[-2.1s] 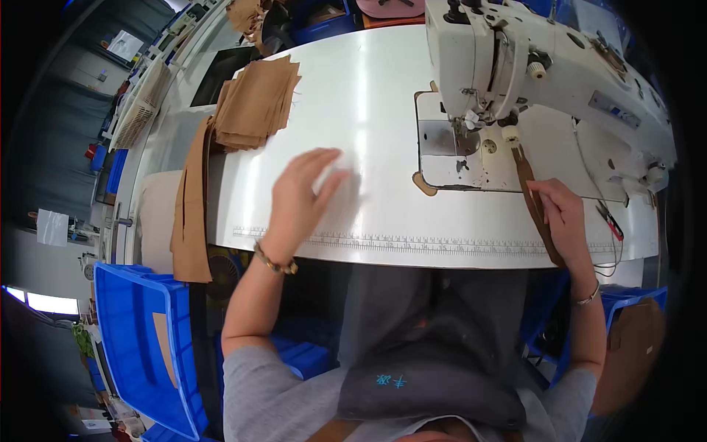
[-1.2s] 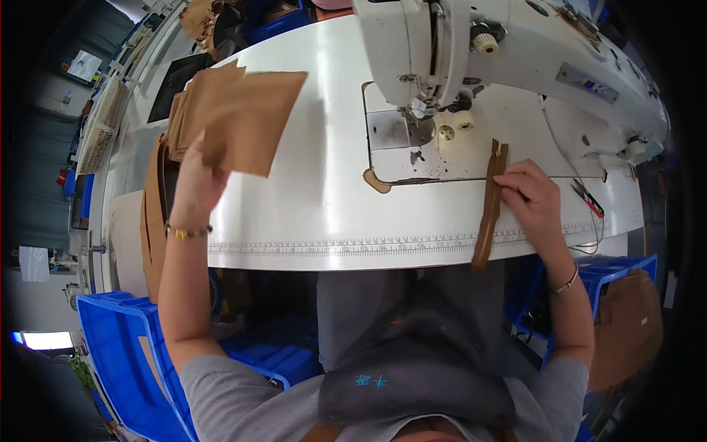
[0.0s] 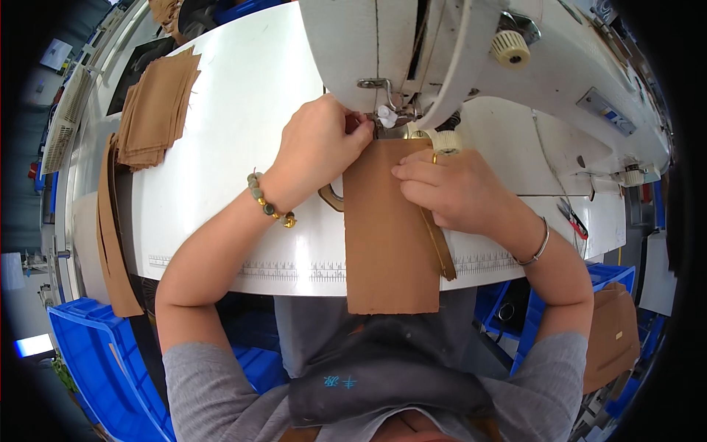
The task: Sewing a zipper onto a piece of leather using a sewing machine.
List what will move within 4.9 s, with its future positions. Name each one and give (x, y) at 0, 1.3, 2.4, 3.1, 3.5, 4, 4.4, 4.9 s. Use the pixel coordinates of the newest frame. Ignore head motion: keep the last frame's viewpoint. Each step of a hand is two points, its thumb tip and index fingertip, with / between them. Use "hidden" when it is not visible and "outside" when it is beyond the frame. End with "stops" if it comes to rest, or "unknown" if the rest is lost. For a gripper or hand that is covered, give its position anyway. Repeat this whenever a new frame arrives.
brown zipper with gold teeth: (432, 221) (403, 220) (386, 210) (408, 190) (411, 178) (412, 297) (437, 347) (412, 336)
brown rectangular fabric piece: (389, 227) (395, 233) (397, 234) (405, 227) (408, 221) (405, 209) (406, 214) (414, 216)
left hand: (368, 128)/(355, 133) (343, 200)/(357, 203) (356, 190)/(374, 153) (376, 195)/(374, 147) (381, 187)/(376, 138) (371, 299)/(382, 282) (362, 304)/(381, 284) (374, 204)/(378, 160)
right hand: (417, 193)/(423, 193) (405, 198)/(386, 166) (404, 185)/(394, 164) (417, 166)/(398, 154) (413, 157)/(404, 144) (413, 280)/(392, 262) (424, 307)/(393, 286) (415, 311)/(398, 282)

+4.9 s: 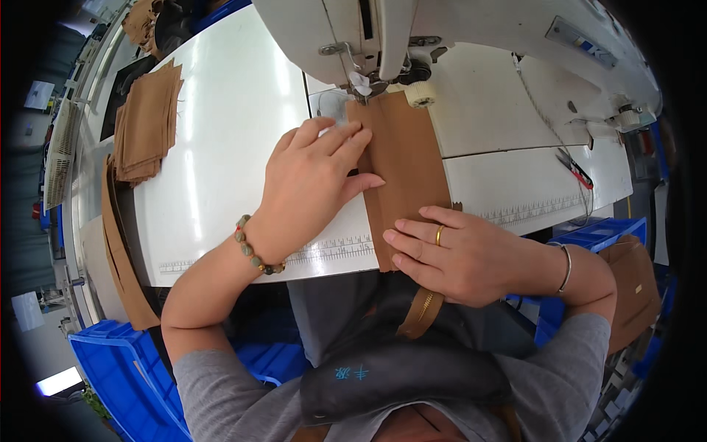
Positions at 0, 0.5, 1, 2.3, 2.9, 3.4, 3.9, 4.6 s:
brown zipper with gold teeth: (425, 306) (407, 195) (398, 172) (390, 181) (390, 182) (389, 182) (396, 180) (401, 181)
brown rectangular fabric piece: (407, 179) (413, 185) (412, 184) (415, 188) (414, 191) (413, 190) (417, 191) (420, 188)
left hand: (369, 178)/(365, 133) (373, 191)/(369, 141) (373, 191)/(365, 149) (371, 191)/(360, 123) (372, 198)/(360, 133) (371, 191)/(356, 125) (378, 186)/(363, 122) (380, 197)/(383, 131)
right hand: (426, 280)/(403, 252) (399, 161)/(401, 152) (400, 173)/(383, 158) (395, 168)/(376, 130) (398, 177)/(381, 133) (398, 176)/(381, 126) (404, 174)/(388, 129) (404, 165)/(389, 122)

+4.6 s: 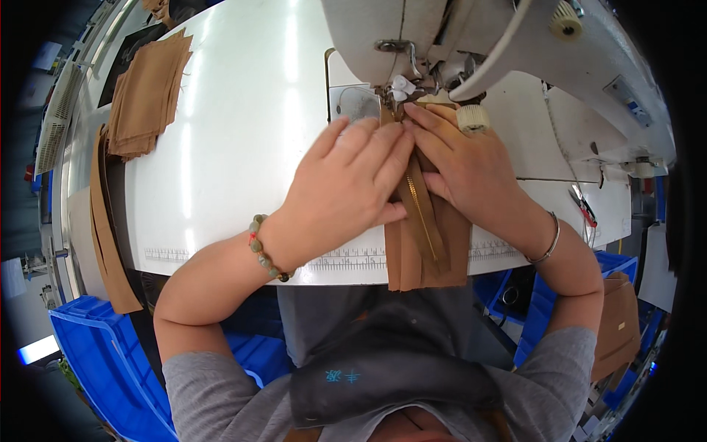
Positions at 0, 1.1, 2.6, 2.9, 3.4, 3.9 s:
brown zipper with gold teeth: (414, 193) (397, 177) (407, 180) (403, 184) (396, 190) (406, 239)
brown rectangular fabric piece: (433, 204) (431, 184) (432, 198) (435, 208) (426, 220) hidden
brown leather panel with slot: (103, 221) (103, 221) (103, 214) (71, 225) (280, 300) (379, 275)
left hand: (390, 207)/(405, 139) (381, 256)/(404, 222) (106, 228)/(102, 224) (53, 230)/(58, 234) (294, 326)/(310, 245) (391, 207)/(405, 147)
right hand: (418, 176)/(411, 130) (413, 287)/(400, 278) (408, 210)/(401, 133) (403, 213)/(399, 135) (397, 211)/(393, 136) (408, 195)/(394, 151)

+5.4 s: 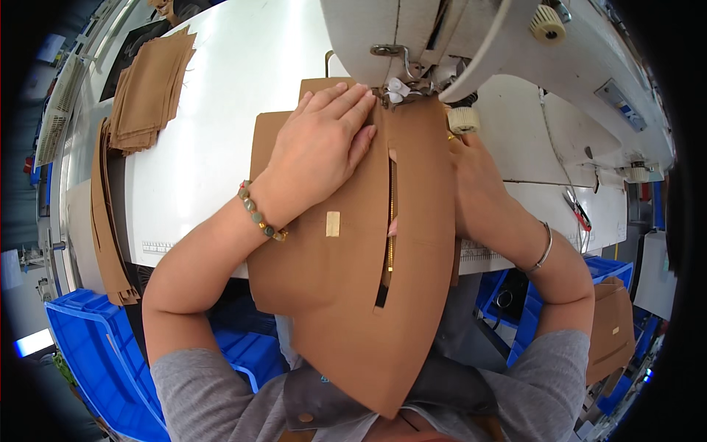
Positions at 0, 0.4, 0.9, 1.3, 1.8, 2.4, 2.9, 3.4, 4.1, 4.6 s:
brown zipper with gold teeth: (393, 208) (391, 195) (391, 194) stops
brown rectangular fabric piece: (456, 263) (457, 253) (457, 259) (457, 260) (459, 254) (460, 216) (458, 248) (458, 248) (457, 250) (459, 207)
brown leather panel with slot: (359, 227) (359, 203) (356, 200) stops
left hand: (368, 127)/(368, 98) (357, 110)/(352, 81) (367, 161)/(375, 117) (365, 162)/(379, 124) (362, 158)/(379, 122) (372, 166)/(378, 123) (379, 174)/(378, 122) (379, 171)/(380, 119) (377, 169)/(380, 123) (377, 165)/(379, 117)
right hand: (411, 192)/(404, 149) (401, 200)/(391, 145) (409, 190)/(395, 148) (400, 217)/(390, 140) (410, 189)/(389, 144) (455, 153)/(459, 138) (399, 189)/(396, 137) (403, 184)/(394, 132) (397, 185)/(396, 134) (473, 78)/(472, 82)

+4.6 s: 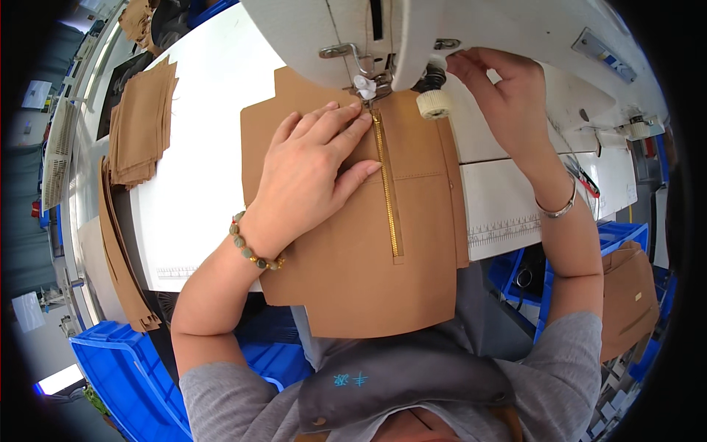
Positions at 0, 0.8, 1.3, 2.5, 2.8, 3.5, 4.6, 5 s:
brown zipper with gold teeth: (389, 186) (389, 189) (388, 187) (390, 176) (389, 173) (388, 166) stops
brown rectangular fabric piece: (457, 193) (460, 209) (461, 223) (464, 224) (464, 220) (463, 213) (453, 166) (454, 168)
brown leather panel with slot: (353, 197) (354, 200) (355, 199) (354, 193) (353, 190) (354, 186) stops
left hand: (368, 163)/(363, 116) (368, 174)/(382, 149) (365, 174)/(375, 142) (377, 175)/(365, 118) (375, 171)/(365, 116) (373, 169)/(358, 118) (363, 261)/(373, 231) (365, 282)/(389, 246)
right hand: (448, 59)/(449, 63) (392, 135)/(378, 122) (395, 175)/(388, 133) (393, 180)/(385, 119) (393, 175)/(384, 114) (390, 152)/(395, 111) (406, 267)/(400, 248) (414, 270)/(404, 256)

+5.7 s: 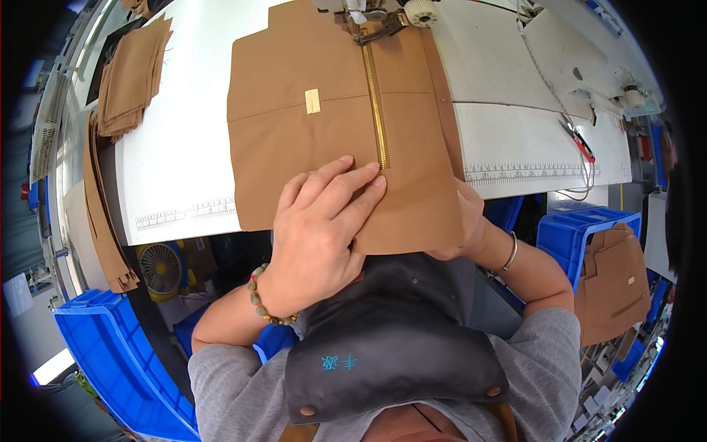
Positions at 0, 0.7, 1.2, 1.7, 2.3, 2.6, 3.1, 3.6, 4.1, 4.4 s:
brown zipper with gold teeth: (376, 104) (376, 103) (376, 105) (376, 93) (372, 69) (369, 70) (370, 68) (367, 58) stops
brown rectangular fabric piece: (447, 110) (448, 104) (447, 107) (438, 64) hidden hidden hidden hidden hidden hidden
brown leather panel with slot: (340, 116) (341, 114) (340, 113) (339, 104) (338, 83) (338, 75) (339, 75) (331, 51) (326, 43) (321, 37)
left hand: (363, 222)/(378, 181) (376, 226)/(379, 183) (373, 188)/(365, 105) (373, 171)/(364, 90) (368, 123)/(354, 54) (366, 137)/(354, 86) (371, 148)/(364, 90) (367, 107)/(356, 60) (371, 122)/(360, 70) (372, 111)/(358, 58)
right hand: (407, 221)/(398, 203) (397, 211)/(393, 179) (397, 220)/(392, 187) (396, 179)/(388, 105) (386, 134)/(378, 73) (395, 143)/(389, 105) (396, 147)/(387, 106) (389, 114)/(382, 73) (390, 112)/(382, 73) (387, 104)/(378, 62)

